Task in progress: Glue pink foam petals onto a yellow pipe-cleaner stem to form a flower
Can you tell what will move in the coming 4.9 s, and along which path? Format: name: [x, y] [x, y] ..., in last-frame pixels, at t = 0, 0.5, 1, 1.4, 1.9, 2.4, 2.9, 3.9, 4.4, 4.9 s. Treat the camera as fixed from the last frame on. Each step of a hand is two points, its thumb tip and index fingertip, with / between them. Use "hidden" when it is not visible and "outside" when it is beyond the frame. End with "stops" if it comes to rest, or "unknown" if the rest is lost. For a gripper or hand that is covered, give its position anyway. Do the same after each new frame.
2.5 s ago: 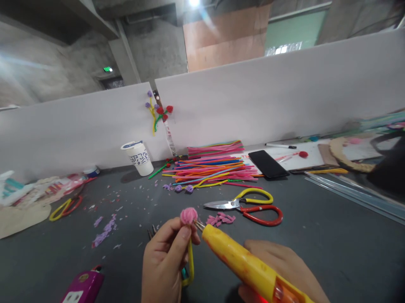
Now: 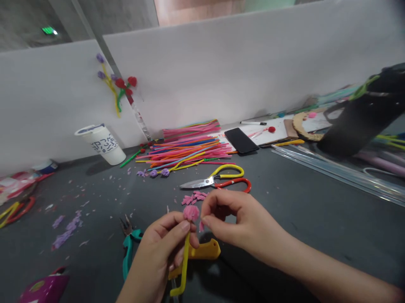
pink flower on yellow pipe-cleaner stem: [191, 214] [193, 217] [194, 218] [190, 217] [191, 219] [192, 219] [192, 220] [192, 222] [191, 216] [192, 217]
small pink petal: [202, 226] [199, 224] [200, 218] [196, 220] [197, 221] hidden hidden hidden hidden hidden
left hand: [192, 218]/[195, 229] [196, 222]/[196, 230] [197, 222]/[197, 233] [195, 224]/[195, 232] [198, 227]/[196, 228] [200, 228]/[197, 228] [198, 230]/[198, 226] [196, 231]/[195, 229] [195, 222]/[197, 238] [200, 223]/[197, 236]
right hand: [206, 222]/[206, 227] [202, 221]/[208, 223] [200, 213]/[206, 217] [201, 224]/[197, 220] [200, 226]/[197, 223] [202, 226]/[198, 222] [204, 226]/[198, 222] [203, 231]/[196, 226] [201, 213]/[196, 214] [202, 215]/[196, 218]

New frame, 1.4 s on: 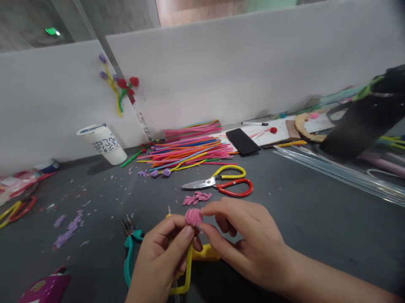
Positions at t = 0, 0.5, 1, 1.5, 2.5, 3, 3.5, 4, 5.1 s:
pink flower on yellow pipe-cleaner stem: [193, 218] [195, 220] [196, 220] [195, 221] [195, 223] [193, 217] [195, 218] [193, 218] [185, 232]
left hand: [198, 225]/[198, 233] [201, 228]/[199, 229] [204, 229]/[200, 229] [202, 232]/[201, 227] [199, 232]/[198, 230] [198, 223]/[200, 239] [203, 224]/[200, 237] [202, 228]/[200, 233] [180, 236]/[184, 232]
right hand: [204, 225]/[200, 221] [203, 227]/[200, 224] [206, 227]/[201, 223] [207, 227]/[201, 223] [206, 232]/[200, 228] [204, 214]/[199, 215] [205, 216]/[199, 219] [202, 221]/[196, 221] [210, 236]/[203, 245]

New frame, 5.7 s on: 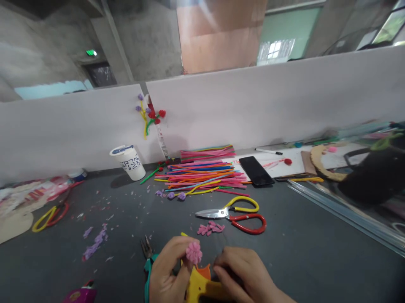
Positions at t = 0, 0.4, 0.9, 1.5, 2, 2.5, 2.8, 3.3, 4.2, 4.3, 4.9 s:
pink flower on yellow pipe-cleaner stem: [194, 252] [203, 262] [207, 260] [210, 268] [208, 262] [209, 265] [206, 263] [202, 261] [209, 274] [209, 273] [205, 248]
left hand: [193, 254]/[200, 256] [201, 263]/[211, 263] [204, 258]/[217, 260] [205, 265]/[218, 260] [203, 263]/[215, 263] [206, 265]/[219, 267] [202, 263]/[211, 267] [194, 262]/[204, 262] [208, 276]/[216, 278] [207, 276]/[215, 276] [206, 261]/[208, 262]
right hand: [218, 266]/[215, 277] [214, 277]/[201, 244] [212, 278]/[201, 256] [210, 275]/[202, 263] [212, 272]/[202, 257] [214, 271]/[202, 261] [213, 279]/[200, 254] [211, 270]/[207, 258] [209, 285]/[205, 270] [210, 285]/[206, 270] [212, 266]/[207, 246]

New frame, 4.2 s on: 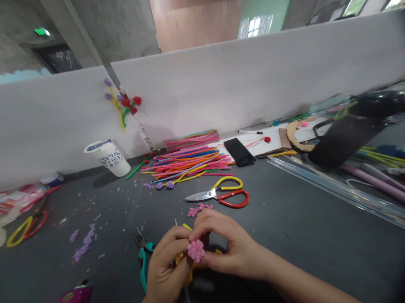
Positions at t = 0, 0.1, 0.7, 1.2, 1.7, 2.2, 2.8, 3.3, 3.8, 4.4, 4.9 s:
pink flower on yellow pipe-cleaner stem: [196, 250] [195, 250] [192, 229] [175, 215] [158, 215] [152, 208] [161, 207] [176, 209] [174, 212] [176, 215] [175, 216]
yellow hot glue gun: [192, 267] [192, 267] [192, 267] [185, 262] [205, 216] [192, 237] [187, 264] stops
small pink petal: hidden hidden hidden hidden hidden hidden [203, 209] [191, 223] [189, 229] [192, 236] [191, 232]
left hand: [196, 252]/[203, 252] [195, 252]/[202, 251] [194, 240]/[196, 240] [175, 223]/[179, 224] [163, 222]/[162, 221] [158, 212]/[157, 212] [167, 213]/[168, 213] [188, 230]/[186, 228] [190, 227]/[186, 233] [190, 232]/[186, 241] [190, 231]/[185, 238]
right hand: [196, 260]/[191, 248] [197, 260]/[191, 248] [199, 243]/[193, 227] [195, 274]/[191, 257] [202, 230]/[197, 223] [200, 243]/[197, 239] [198, 212]/[196, 202] [191, 220]/[190, 219] [187, 232]/[191, 233] [191, 236]/[196, 237] [190, 226]/[193, 230]

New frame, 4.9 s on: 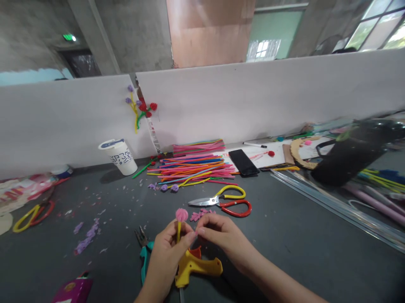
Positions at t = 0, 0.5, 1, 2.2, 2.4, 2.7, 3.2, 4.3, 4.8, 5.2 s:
pink flower on yellow pipe-cleaner stem: [182, 215] [172, 209] [191, 219] [186, 224] [190, 226] [197, 228] [195, 231] [195, 241] [166, 215] [172, 218]
yellow hot glue gun: [189, 265] [188, 253] [222, 211] [227, 216] [228, 217] [221, 218] [227, 219] [233, 242] [214, 256] [216, 254]
left hand: [196, 231]/[190, 239] [177, 216]/[173, 220] [200, 229]/[197, 241] [186, 228]/[191, 248] [193, 231]/[199, 243] [201, 235]/[207, 242] [195, 238]/[206, 233] [195, 243]/[200, 250] [171, 222]/[170, 220] [175, 226]/[174, 223]
right hand: [197, 227]/[198, 232] [205, 263]/[196, 255] [204, 216]/[204, 219] [207, 224]/[209, 228] [207, 227]/[211, 233] [204, 231]/[210, 234] [206, 232]/[206, 223] [208, 248]/[208, 236] [205, 276]/[208, 267] [202, 267]/[213, 274]

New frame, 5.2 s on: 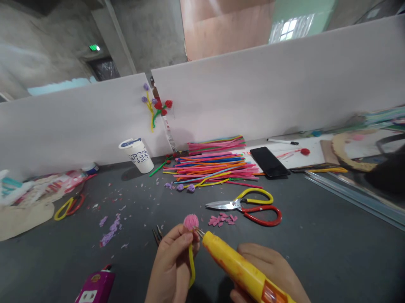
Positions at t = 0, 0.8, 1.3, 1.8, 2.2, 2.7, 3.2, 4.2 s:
pink flower on yellow pipe-cleaner stem: [191, 223] [192, 223] [192, 223] [188, 222] [173, 216] [211, 237] [210, 233] [221, 242]
yellow hot glue gun: [244, 272] [241, 271] [241, 270] [238, 270] [214, 264] [224, 277] stops
small pink petal: hidden hidden hidden hidden [181, 226] [220, 250] [229, 250] [229, 251]
left hand: [195, 233]/[193, 229] [195, 234]/[195, 231] [196, 234]/[194, 231] [193, 231]/[192, 224] [178, 225]/[175, 231] [215, 251]/[213, 257] [217, 244]/[218, 246] [223, 246]/[223, 258]
right hand: [228, 286]/[240, 295] [226, 280]/[243, 297] [226, 275]/[244, 294] [225, 270]/[245, 293] [223, 272]/[224, 266] [226, 251]/[222, 250] [232, 246]/[239, 254] [234, 247]/[234, 257]

